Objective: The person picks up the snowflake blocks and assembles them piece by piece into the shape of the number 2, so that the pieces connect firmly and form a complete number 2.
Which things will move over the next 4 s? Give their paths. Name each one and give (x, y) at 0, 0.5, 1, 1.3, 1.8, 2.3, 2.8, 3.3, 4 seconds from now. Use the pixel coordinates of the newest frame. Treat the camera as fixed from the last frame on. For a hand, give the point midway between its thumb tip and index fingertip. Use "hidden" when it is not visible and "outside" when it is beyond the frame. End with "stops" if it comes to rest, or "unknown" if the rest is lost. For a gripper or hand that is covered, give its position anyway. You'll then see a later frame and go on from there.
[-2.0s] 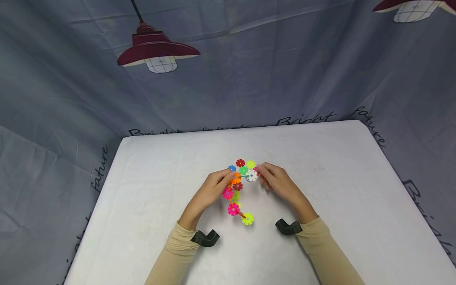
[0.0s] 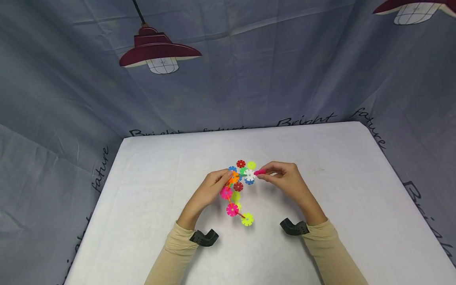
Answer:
multicolored snowflake block chain: (228, 189) (227, 188) (226, 188) (226, 188) (227, 188) (225, 184) (226, 184) (225, 184) (220, 207)
pink snowflake block: (260, 172) (259, 175) (256, 171) (256, 172) (256, 172) (253, 169) (253, 172) (252, 171) (240, 191)
blue snowflake block: (249, 181) (249, 181) (249, 181) (249, 181) (258, 187) (263, 169) (262, 171) (261, 171) (247, 187)
left hand: (233, 181) (233, 180) (230, 179) (232, 180) (231, 180) (229, 178) (229, 178) (230, 179) (238, 193)
right hand: (263, 177) (261, 178) (258, 178) (257, 186) (261, 189) (269, 168) (267, 168) (265, 169) (251, 184)

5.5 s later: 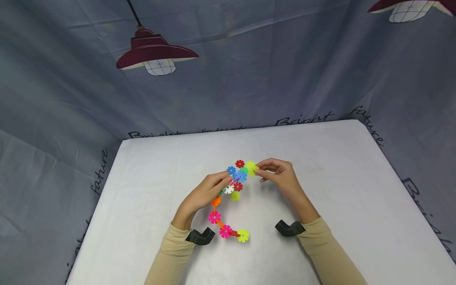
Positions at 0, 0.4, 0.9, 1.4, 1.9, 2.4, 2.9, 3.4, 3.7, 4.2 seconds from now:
multicolored snowflake block chain: (217, 202) (216, 203) (216, 206) (212, 205) (213, 206) (215, 214) (218, 208) stops
pink snowflake block: (235, 183) (235, 184) (236, 188) (234, 188) (234, 189) (234, 196) (229, 187) (230, 188) (229, 188) (232, 192)
blue snowflake block: (242, 177) (242, 179) (243, 183) (241, 185) (242, 185) (241, 191) (235, 179) (236, 180) (235, 180) (238, 186)
yellow snowflake block: (252, 169) (251, 173) (253, 177) (250, 180) (250, 181) (246, 184) (234, 173) (235, 173) (237, 174) (241, 178)
yellow snowflake block: (235, 196) (235, 196) (235, 196) (235, 196) (235, 196) (235, 196) (235, 196) (236, 198) (242, 186) (249, 171)
left hand: (231, 186) (233, 188) (234, 191) (232, 191) (233, 192) (240, 193) (233, 182) (234, 182) (235, 183) (238, 188)
right hand: (260, 170) (259, 173) (259, 177) (258, 181) (257, 182) (253, 184) (240, 198) (239, 199) (249, 185) (257, 169)

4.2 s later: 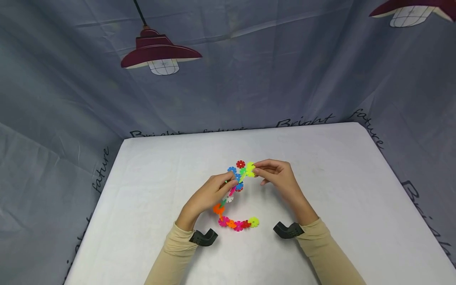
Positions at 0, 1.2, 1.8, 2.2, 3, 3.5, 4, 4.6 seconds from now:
multicolored snowflake block chain: (219, 210) (217, 211) (218, 212) (217, 212) (217, 213) (217, 211) (217, 212) (212, 173)
pink snowflake block: (233, 192) (231, 193) (232, 193) (232, 193) (234, 194) (233, 193) (234, 194) (225, 172)
blue snowflake block: (239, 185) (238, 188) (239, 188) (240, 188) (241, 190) (241, 189) (241, 189) (233, 174)

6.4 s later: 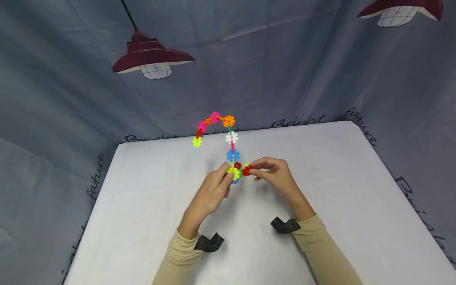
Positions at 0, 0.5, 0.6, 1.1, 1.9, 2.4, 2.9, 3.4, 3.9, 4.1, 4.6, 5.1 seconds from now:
multicolored snowflake block chain: (230, 132) (243, 138) (244, 139) (253, 144) (238, 136) (225, 132) (225, 133) (227, 134) (233, 137) (235, 138) stops
pink snowflake block: (232, 146) (241, 151) (241, 152) (247, 158) (235, 149) (225, 143) (225, 143) (227, 144) (232, 147) (234, 148) stops
blue snowflake block: (233, 156) (239, 161) (239, 161) (243, 168) (233, 159) (224, 152) (224, 153) (226, 153) (230, 156) stops
yellow snowflake block: (233, 165) (237, 169) (236, 169) (239, 175) (230, 167) (223, 161) (223, 160) (225, 161) (229, 164) stops
yellow snowflake block: (233, 173) (235, 179) (234, 179) (236, 183) (227, 175) (221, 167) (221, 167) (223, 167) (226, 170) stops
red snowflake block: (247, 170) (245, 173) (245, 174) (243, 181) (236, 172) (229, 164) (229, 164) (231, 165) (234, 167) stops
green snowflake block: (224, 185) (224, 185) (224, 185) (224, 185) (224, 185) (224, 185) (226, 188) (246, 164) (244, 164) (243, 164) (243, 166) (240, 168)
left hand: (237, 178) (239, 182) (239, 182) (238, 187) (232, 179) (225, 173) (225, 172) (226, 173) stops
right hand: (253, 171) (253, 176) (252, 177) (251, 184) (246, 176) (229, 187) (231, 189) (252, 163) (250, 162) (250, 163) (250, 164) (246, 167)

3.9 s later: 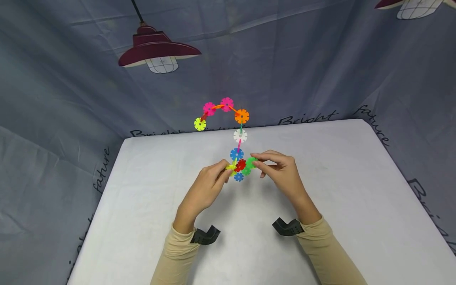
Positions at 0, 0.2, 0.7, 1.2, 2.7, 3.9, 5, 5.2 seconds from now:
yellow snowflake block: (232, 169) (232, 169) (232, 168) (231, 169) (224, 166) stops
green snowflake block: (251, 163) (250, 163) (250, 164) (247, 166) (240, 161) (241, 163) stops
blue snowflake block: (239, 177) (239, 177) (239, 177) (239, 177) (243, 186) (254, 160) (253, 166) (250, 162)
right hand: (257, 161) (257, 162) (257, 162) (253, 165) (247, 186) (262, 162) (259, 167) (258, 164)

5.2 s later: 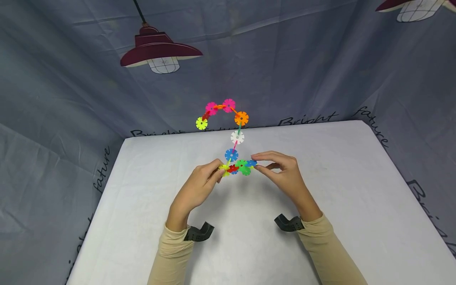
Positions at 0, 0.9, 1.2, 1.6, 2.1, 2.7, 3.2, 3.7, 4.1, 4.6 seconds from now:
blue snowflake block: (234, 172) (233, 171) (235, 176) (253, 160) (260, 158) (257, 159) (257, 159) (252, 157) stops
right hand: (259, 165) (241, 178) (241, 178) (258, 162) (266, 156) (263, 158) (261, 158) (255, 164) (250, 173) (251, 179)

